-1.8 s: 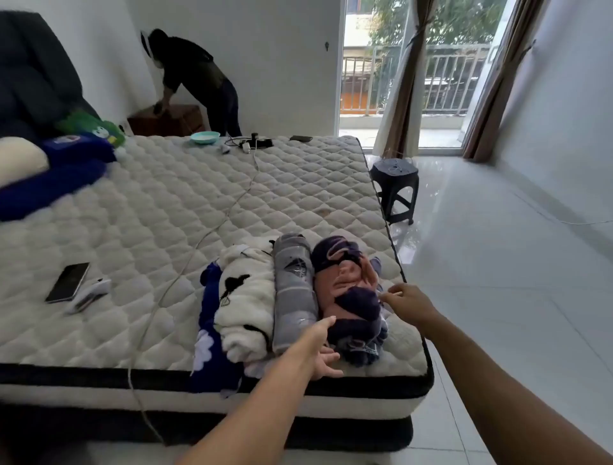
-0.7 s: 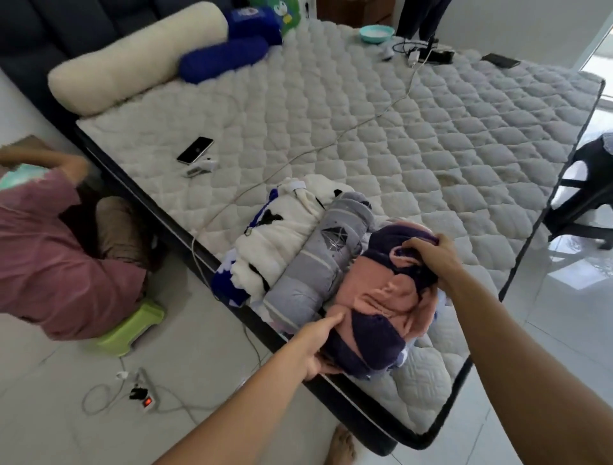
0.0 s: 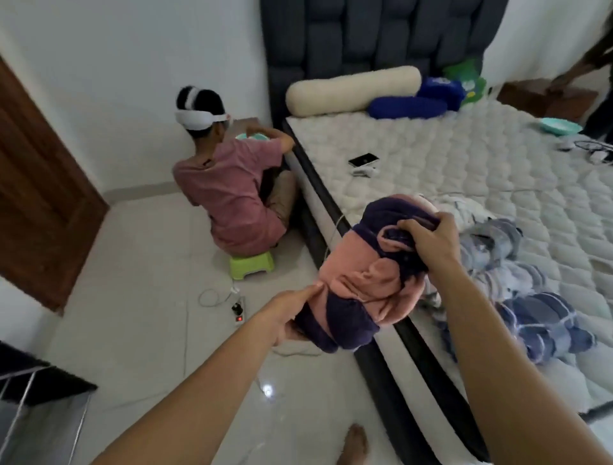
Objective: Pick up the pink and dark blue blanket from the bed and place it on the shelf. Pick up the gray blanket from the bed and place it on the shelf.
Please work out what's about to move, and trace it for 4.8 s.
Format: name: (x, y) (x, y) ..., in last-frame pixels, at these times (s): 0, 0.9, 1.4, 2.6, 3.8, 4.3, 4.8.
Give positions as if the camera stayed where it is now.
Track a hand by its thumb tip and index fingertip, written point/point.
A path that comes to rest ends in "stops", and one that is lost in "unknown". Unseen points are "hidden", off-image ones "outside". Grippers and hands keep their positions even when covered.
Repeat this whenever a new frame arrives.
pink and dark blue rolled blanket: (369, 273) outside outside outside hidden hidden hidden
gray rolled blanket with black emblem: (487, 244) (487, 244) (487, 244) (487, 244) (487, 244) (487, 244) (457, 252)
left hand: (324, 284)/(324, 300) outside outside outside (216, 229)/(212, 231) (391, 256)/(385, 260) (424, 248)/(412, 269)
right hand: (398, 220)/(422, 218) outside outside outside (265, 253)/(265, 252) (431, 290)/(436, 292) (488, 229)/(509, 238)

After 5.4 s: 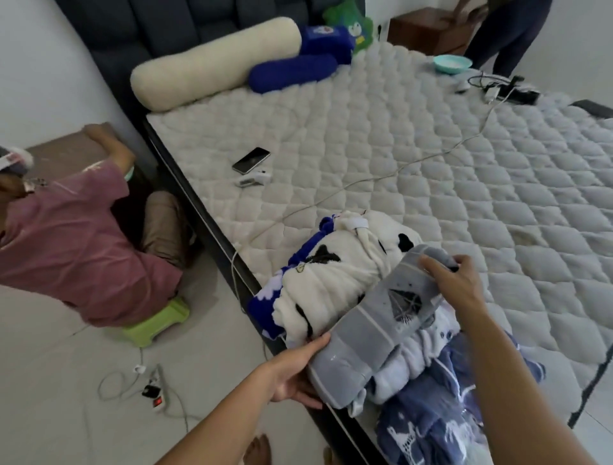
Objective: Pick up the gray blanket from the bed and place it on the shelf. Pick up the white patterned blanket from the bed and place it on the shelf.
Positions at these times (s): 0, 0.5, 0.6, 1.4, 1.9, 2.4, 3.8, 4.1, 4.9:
gray rolled blanket with black emblem: (381, 324) (245, 280) (166, 294) hidden hidden hidden hidden hidden hidden
left hand: (333, 335)/(333, 359) (186, 345)/(218, 355) (102, 366)/(145, 368) unknown
right hand: (422, 256)/(441, 263) (216, 177)/(252, 165) (109, 195)/(153, 172) unknown

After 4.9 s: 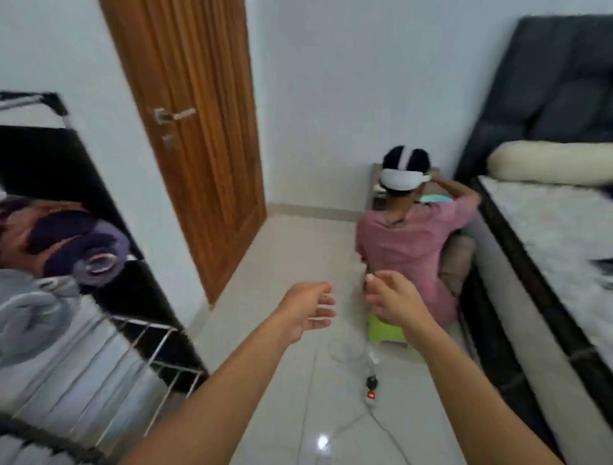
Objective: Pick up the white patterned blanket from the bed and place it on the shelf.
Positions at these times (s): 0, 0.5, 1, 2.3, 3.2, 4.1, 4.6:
white blanket with black pattern: hidden outside outside outside (387, 390) outside outside
left hand: (333, 284)/(334, 291) outside outside outside outside outside outside
right hand: (366, 277)/(368, 276) outside outside outside (439, 371)/(459, 367) outside outside

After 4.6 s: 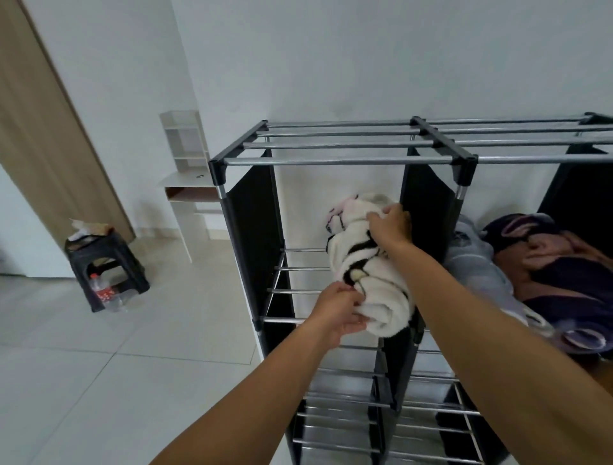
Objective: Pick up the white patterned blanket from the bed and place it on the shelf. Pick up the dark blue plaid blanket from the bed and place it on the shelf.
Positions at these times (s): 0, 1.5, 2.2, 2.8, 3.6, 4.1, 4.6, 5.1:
white blanket with black pattern: (369, 264) (373, 271) hidden hidden hidden hidden hidden (381, 265)
left hand: (364, 300)/(361, 297) (377, 332)/(372, 332) unknown
right hand: (370, 214)/(384, 211) (405, 344)/(411, 317) unknown

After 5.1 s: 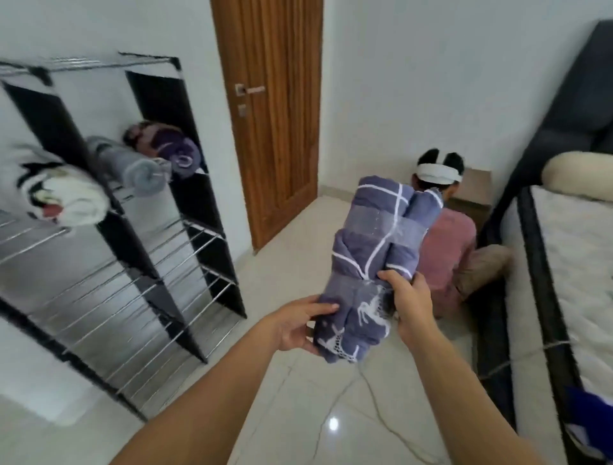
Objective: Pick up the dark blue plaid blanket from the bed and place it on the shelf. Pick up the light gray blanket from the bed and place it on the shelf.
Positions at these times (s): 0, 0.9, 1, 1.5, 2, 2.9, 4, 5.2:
dark blue plaid blanket: (375, 264) outside outside outside outside outside hidden hidden
left hand: (340, 311)/(340, 306) outside outside outside outside outside (444, 358)/(438, 360) outside
right hand: (379, 272)/(391, 269) outside/(6, 177) outside/(1, 174) outside outside outside (492, 445)/(483, 444) outside

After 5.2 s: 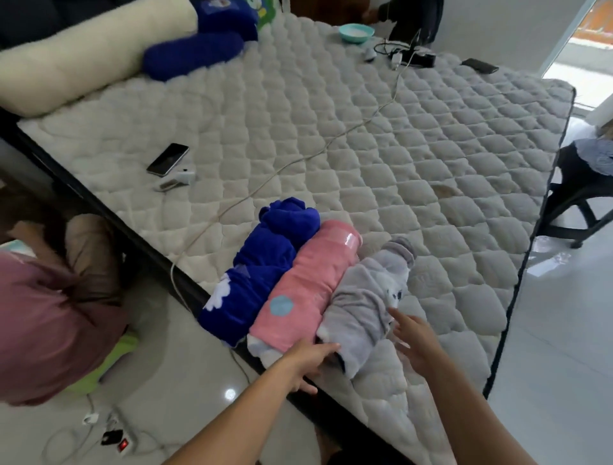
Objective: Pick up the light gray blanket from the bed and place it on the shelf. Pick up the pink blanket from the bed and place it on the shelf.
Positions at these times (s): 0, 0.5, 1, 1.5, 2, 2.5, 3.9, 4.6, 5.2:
light gray rolled blanket: (367, 305) (370, 299) (361, 323) outside hidden hidden hidden hidden hidden
left hand: (342, 344)/(330, 347) (360, 329)/(340, 335) (340, 378)/(313, 350) outside unknown
right hand: (384, 310)/(387, 321) (371, 281)/(364, 294) (368, 301)/(356, 303) outside unknown

